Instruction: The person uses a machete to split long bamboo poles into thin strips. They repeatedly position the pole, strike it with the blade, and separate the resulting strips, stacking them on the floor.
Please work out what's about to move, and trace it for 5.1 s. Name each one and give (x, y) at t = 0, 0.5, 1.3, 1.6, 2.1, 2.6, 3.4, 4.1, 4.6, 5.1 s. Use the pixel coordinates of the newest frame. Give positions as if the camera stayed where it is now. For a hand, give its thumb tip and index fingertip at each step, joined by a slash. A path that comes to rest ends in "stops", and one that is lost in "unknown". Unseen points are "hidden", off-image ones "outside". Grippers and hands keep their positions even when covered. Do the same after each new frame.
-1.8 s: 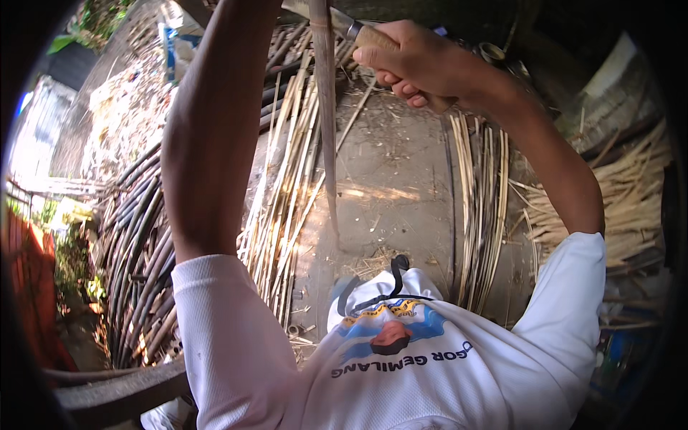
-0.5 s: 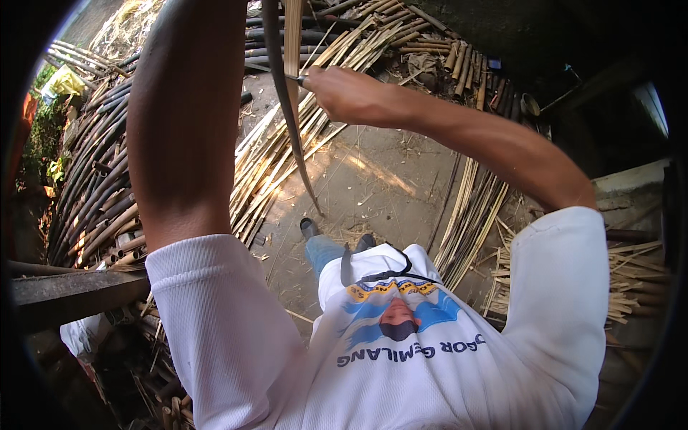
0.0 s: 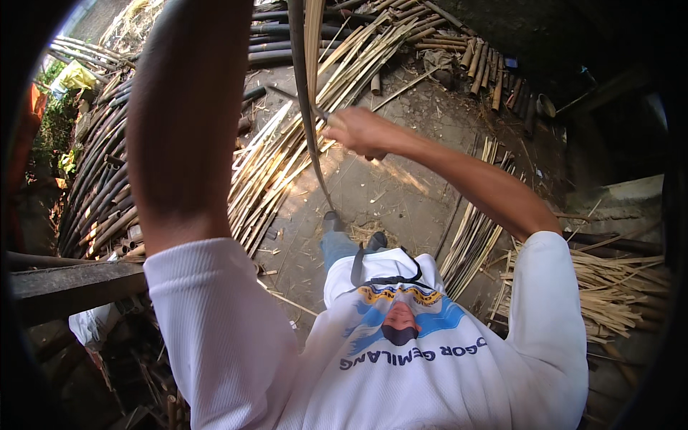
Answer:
machete with wooden handle: (310, 107) (318, 139) (345, 109) (364, 83) (405, 108) (339, 183) (343, 176) (344, 195) (331, 209) (335, 224)
long dark bamboo strip: (302, 81) (328, 59) (341, 111) (346, 103) (306, 98) (328, 122) (347, 144) (358, 147) (329, 144) (310, 171)
long pale bamboo strip: (314, 38) (342, 52) (345, 90) (354, 103) (367, 111) (358, 128) (349, 145) (361, 148) (318, 159) (305, 180)
right hand: (328, 115)/(341, 122) (333, 159)/(339, 162) (352, 121)/(360, 113) (365, 88)/(370, 80) (396, 89)/(393, 90) (341, 196)/(347, 194) (351, 190)/(354, 192) (346, 199)/(348, 199) (330, 220)/(332, 223) (339, 233)/(341, 235)

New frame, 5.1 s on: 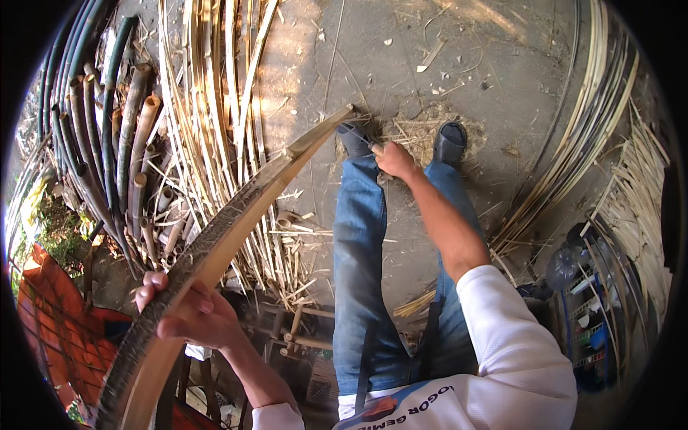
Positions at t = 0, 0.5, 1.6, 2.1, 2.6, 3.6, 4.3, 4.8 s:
machete with wooden handle: (365, 139) (363, 133) hidden hidden (198, 271) (177, 251) (68, 364) (81, 364)
long dark bamboo strip: (210, 239) (223, 245) hidden hidden (243, 424) (171, 393) (145, 327) (144, 353)
long pale bamboo strip: (218, 263) (233, 266) hidden hidden (237, 265) (144, 245) hidden hidden
left hand: (150, 332)/(144, 274) (171, 354)/(159, 295) (145, 275)/(168, 246) outside (276, 416)/(276, 415) (204, 396)/(206, 397) (203, 359)/(206, 363) (190, 349)/(193, 352)
right hand: (379, 155)/(383, 154) (376, 167)/(387, 168) unknown

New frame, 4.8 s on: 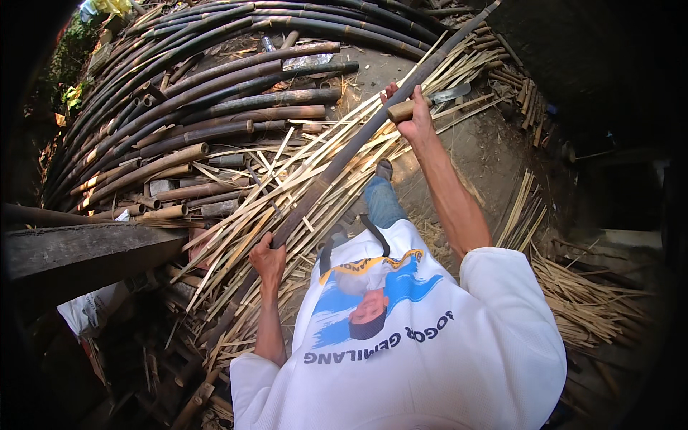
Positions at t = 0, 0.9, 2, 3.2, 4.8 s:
machete with wooden handle: (433, 100) (439, 126) (623, 156) (449, 306) (548, 132)
long dark bamboo strip: (342, 161) (363, 167) (579, 155) (489, 190) (588, 92)
left hand: (279, 239)/(274, 247) (286, 245)/(280, 249) (425, 213)/(416, 213) (518, 124)/(510, 133) unknown
right hand: (420, 86)/(400, 85) (426, 112)/(410, 111) (614, 138)/(606, 138) (436, 305)/(428, 308) (533, 133)/(520, 129)

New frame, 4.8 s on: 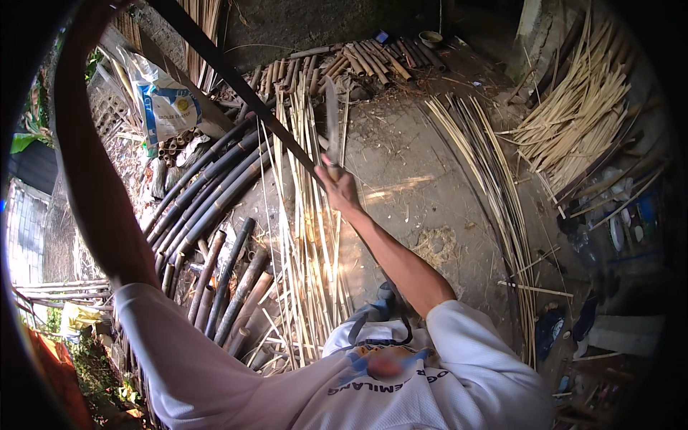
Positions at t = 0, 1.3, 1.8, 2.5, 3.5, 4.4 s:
machete with wooden handle: (333, 134) (301, 35) (301, 31) (392, 23) (324, 63) (353, 127)
long dark bamboo strip: (253, 99) (329, 190) (328, 195) (342, 202) (352, 219) (383, 230)
left hand: outside (314, 115)/(316, 107) (320, 111)/(317, 115) (347, 93)/(342, 100) outside outside
right hand: (318, 170)/(320, 170) (334, 54)/(329, 109) (332, 46)/(318, 94) (354, 31)/(381, 40) (323, 99)/(345, 102) (363, 179)/(380, 156)

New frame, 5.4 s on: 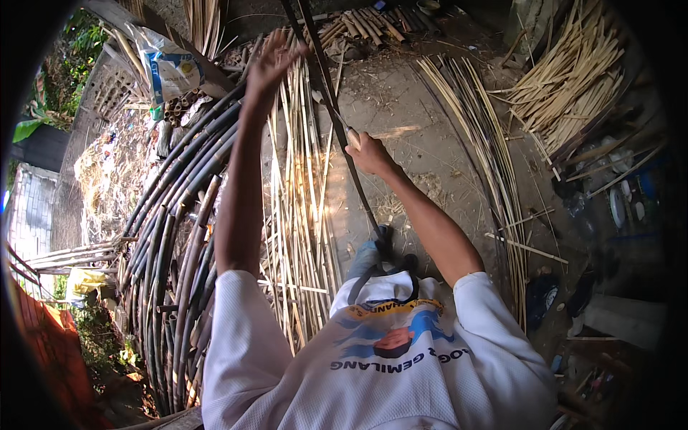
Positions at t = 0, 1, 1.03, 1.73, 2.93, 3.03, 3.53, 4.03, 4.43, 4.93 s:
machete with wooden handle: (341, 121) (348, 194) (347, 190) (340, 190) (394, 213) (396, 207) (389, 209) (415, 262) (416, 272) (402, 223)
long dark bamboo strip: (335, 120) (310, 132) (309, 133) (337, 179) (355, 151) (363, 152) (371, 183) (385, 192) (377, 199) (355, 196)
left hand: (298, 52)/(282, 40) (267, 80)/(265, 74) (262, 80)/(259, 71) (335, 164)/(337, 167) (315, 71)/(327, 72) (312, 81)/(321, 83) (377, 173)/(377, 178) (392, 170)/(390, 176) (377, 161)/(383, 167) (334, 114)/(337, 124)
right hand: (347, 149)/(359, 144) (348, 201)/(353, 203) (350, 202)/(357, 205) (338, 203)/(340, 210) (393, 218)/(401, 221) (394, 212)/(402, 213) (388, 221)/(393, 223) (415, 269)/(420, 274) (415, 278)/(422, 280) (401, 238)/(409, 232)

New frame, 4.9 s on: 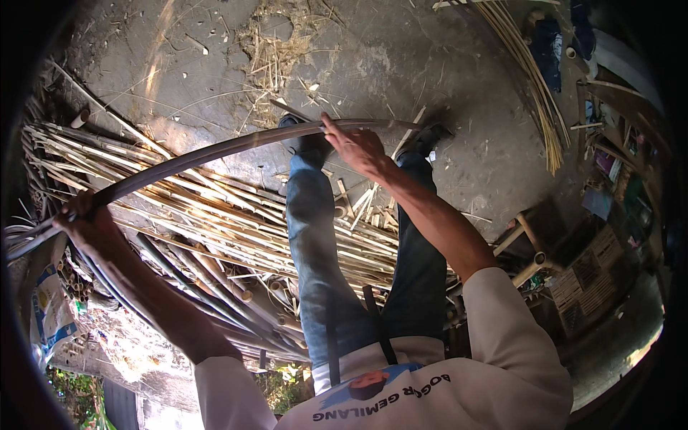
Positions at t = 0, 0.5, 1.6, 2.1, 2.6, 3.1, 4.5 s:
machete with wooden handle: (303, 116) (396, 131) (541, 216) (544, 234) (546, 253) (582, 204) (505, 18)
long dark bamboo strip: (210, 154) (209, 171) (251, 253) (352, 59) outside outside outside
left hand: (53, 217)/(68, 209) (40, 300)/(54, 278) unknown
right hand: (326, 141)/(327, 115) (401, 144)/(408, 153) (531, 232)/(534, 221) (527, 255)/(533, 245) (539, 259)/(542, 250) (575, 227)/(580, 215) (509, 37)/(508, 44)

